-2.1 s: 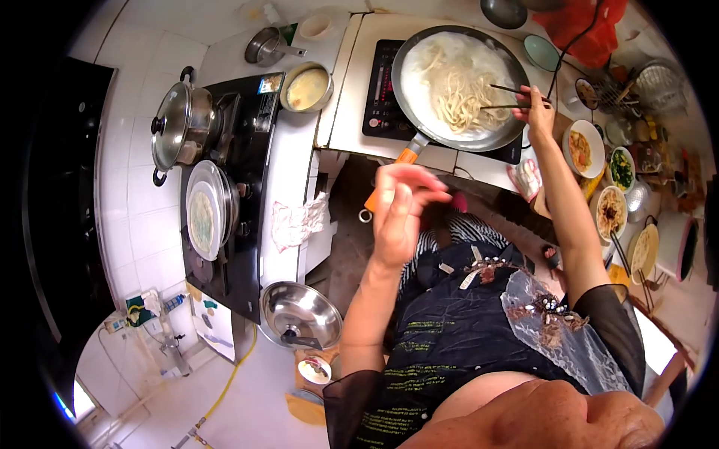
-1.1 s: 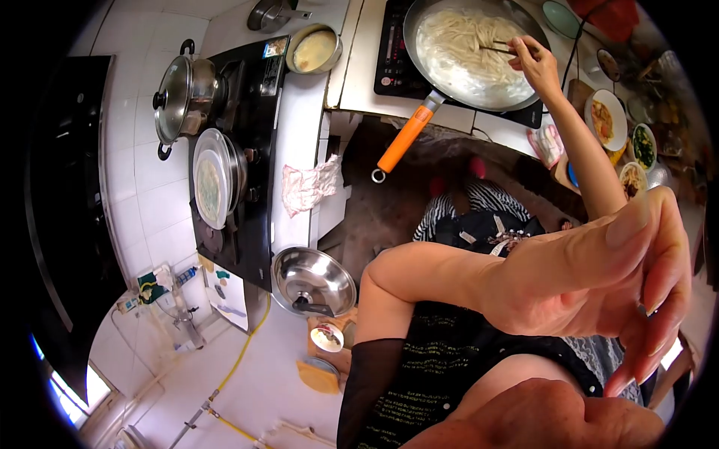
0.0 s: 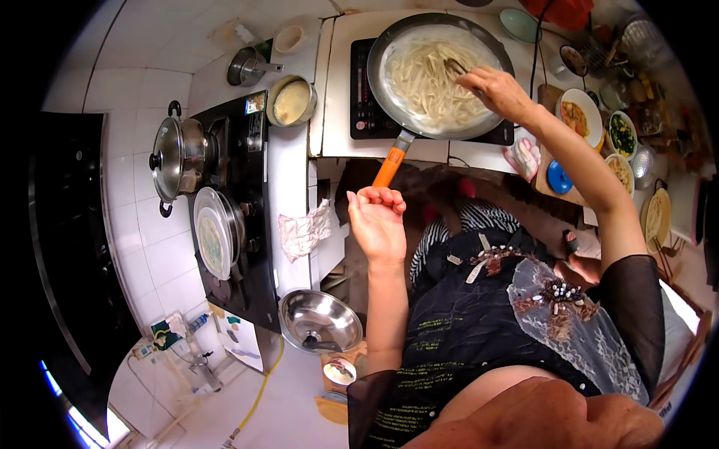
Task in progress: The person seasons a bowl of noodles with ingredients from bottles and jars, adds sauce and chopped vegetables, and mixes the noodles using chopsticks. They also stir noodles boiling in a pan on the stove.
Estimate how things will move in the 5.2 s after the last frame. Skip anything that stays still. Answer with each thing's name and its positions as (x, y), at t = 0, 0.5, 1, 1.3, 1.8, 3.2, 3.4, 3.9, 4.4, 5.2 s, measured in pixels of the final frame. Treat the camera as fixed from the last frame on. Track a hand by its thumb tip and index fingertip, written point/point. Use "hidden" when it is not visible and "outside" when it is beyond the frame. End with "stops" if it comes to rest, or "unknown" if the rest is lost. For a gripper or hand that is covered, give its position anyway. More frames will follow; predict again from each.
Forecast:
thin brown chopsticks: (463, 73) (470, 92) (446, 96) (505, 83) (576, 110) (566, 116) (566, 116) (566, 116) (566, 116) (573, 121)
long dark chopsticks: (633, 227) (633, 227) (633, 227) (633, 227) (633, 227) (645, 213) (653, 220) (646, 216) (643, 221) (635, 212)
left hand: (350, 194)/(376, 199) (377, 172)/(401, 179) (387, 161)/(406, 175) (399, 160)/(415, 173) (497, 168)/(496, 184) (588, 173)/(584, 171) (591, 173)/(590, 167) (578, 179)/(578, 177) (577, 179)/(573, 178) (575, 160)/(569, 163)
right hand: (474, 86)/(465, 77) (466, 102)/(465, 97) (458, 102)/(452, 91) (509, 85)/(506, 77) (580, 142)/(580, 129) (640, 208)/(635, 203) (651, 217)/(644, 212) (641, 208)/(636, 204) (642, 214)/(636, 211) (629, 202)/(625, 199)

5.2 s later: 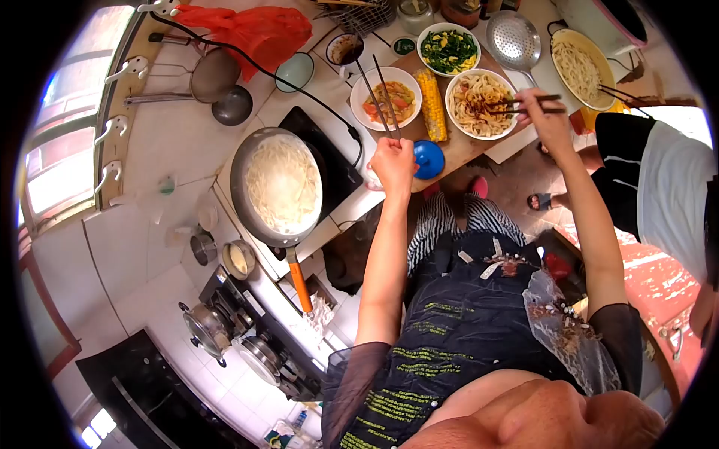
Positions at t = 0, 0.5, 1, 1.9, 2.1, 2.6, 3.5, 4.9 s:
long dark chopsticks: (525, 106) (555, 112) (540, 121) (544, 99) (544, 115) (546, 129) (546, 98) (498, 96)
left hand: (404, 140)/(404, 148) (406, 133)/(399, 142) (447, 141)/(440, 143) (459, 162)/(452, 155) (465, 168)/(458, 156) (466, 168)/(459, 153) (469, 163)/(449, 127) (466, 163)/(452, 123)
right hand: (515, 98)/(510, 99) (564, 97)/(552, 98) (548, 110)/(534, 114) (546, 85)/(533, 91) (558, 101)/(544, 101) (555, 118)/(540, 120) (547, 83)/(535, 87) (482, 86)/(482, 91)

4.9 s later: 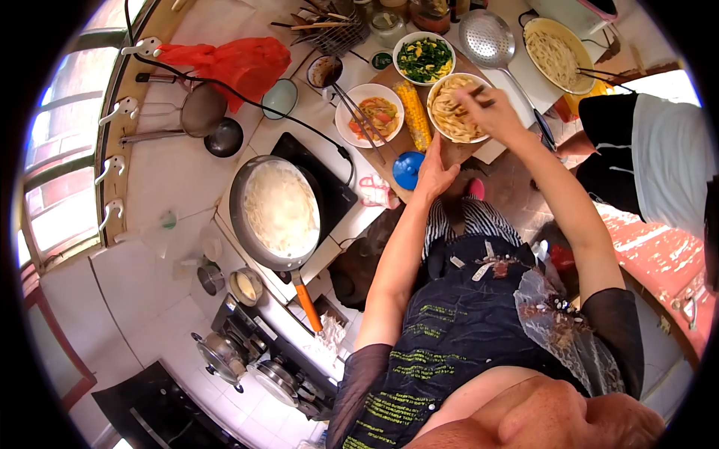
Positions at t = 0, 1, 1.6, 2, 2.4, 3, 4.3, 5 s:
long dark chopsticks: (476, 100) (508, 105) (523, 125) (497, 104) (504, 94) (535, 107) (529, 97) (520, 111)
right hand: (460, 91)/(461, 95) (509, 93)/(504, 96) (528, 111)/(515, 116) (500, 87)/(494, 95) (501, 76)/(498, 87) (539, 90)/(528, 94) (514, 79)/(510, 88) (520, 95)/(509, 98)

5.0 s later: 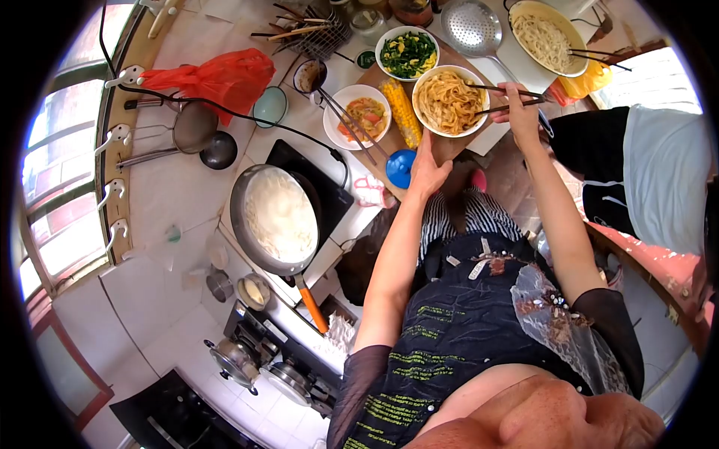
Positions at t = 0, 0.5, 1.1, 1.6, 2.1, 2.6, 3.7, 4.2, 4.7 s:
long dark chopsticks: (509, 99) (517, 107) (490, 82) (510, 100) (504, 84) (499, 98) (494, 71) (444, 63) (494, 76)
right hand: (507, 82)/(497, 86) (522, 91)/(509, 98) (480, 66)/(476, 73) (509, 84)/(499, 92) (503, 70)/(492, 79) (506, 77)/(496, 82) (486, 50)/(485, 62) (422, 58)/(431, 62) (487, 55)/(482, 64)

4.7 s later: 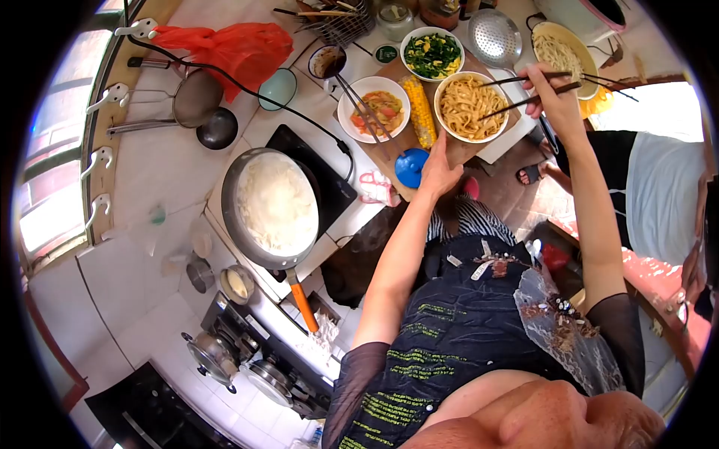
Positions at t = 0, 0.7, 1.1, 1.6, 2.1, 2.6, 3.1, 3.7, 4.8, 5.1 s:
long dark chopsticks: (529, 91) (531, 108) (529, 92) (484, 94) (533, 112) (528, 96) (528, 117) (507, 92) (536, 111) (539, 105)
right hand: (528, 70)/(518, 77) (538, 94)/(524, 99) (518, 72)/(518, 86) (469, 80)/(472, 83) (536, 98)/(526, 104) (523, 79)/(511, 88) (534, 103)/(522, 107) (508, 73)/(502, 85) (548, 96)/(534, 102) (542, 87)/(533, 95)

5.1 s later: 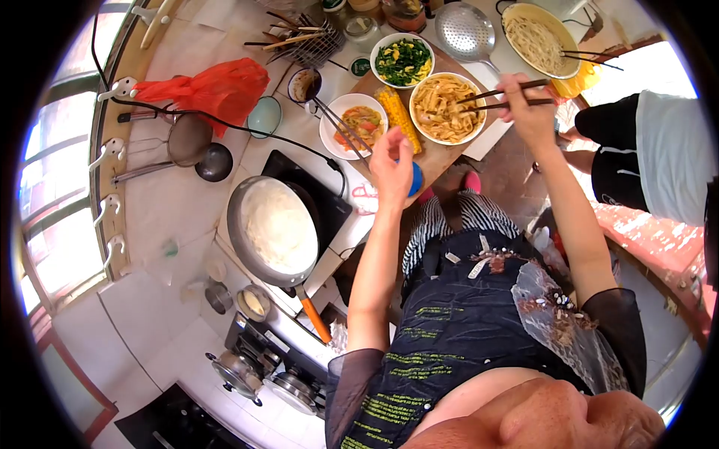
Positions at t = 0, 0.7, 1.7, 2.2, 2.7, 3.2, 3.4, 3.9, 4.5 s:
long dark chopsticks: (507, 98) (515, 99) (499, 118) (471, 162) (482, 152) (491, 138) (514, 139) (470, 139) (489, 132)
white bowl of chopped greens and egg: (402, 61) (402, 63) (402, 103) (420, 124) (420, 116) (404, 117) (406, 117) (421, 114) (398, 111)
left hand: (406, 141)/(398, 128) (380, 66)/(383, 66) (380, 120)/(374, 103) (404, 136)/(385, 123) (407, 126)/(385, 114) (391, 131)/(371, 118) (392, 132)/(373, 117) (407, 126)/(386, 113) (382, 130)/(365, 116)
right hand: (505, 78)/(499, 88) (537, 93)/(525, 93) (515, 116)/(495, 111) (463, 162)/(462, 158) (474, 150)/(473, 145) (495, 140)/(492, 133) (510, 135)/(501, 130) (475, 146)/(471, 141) (490, 137)/(488, 131)

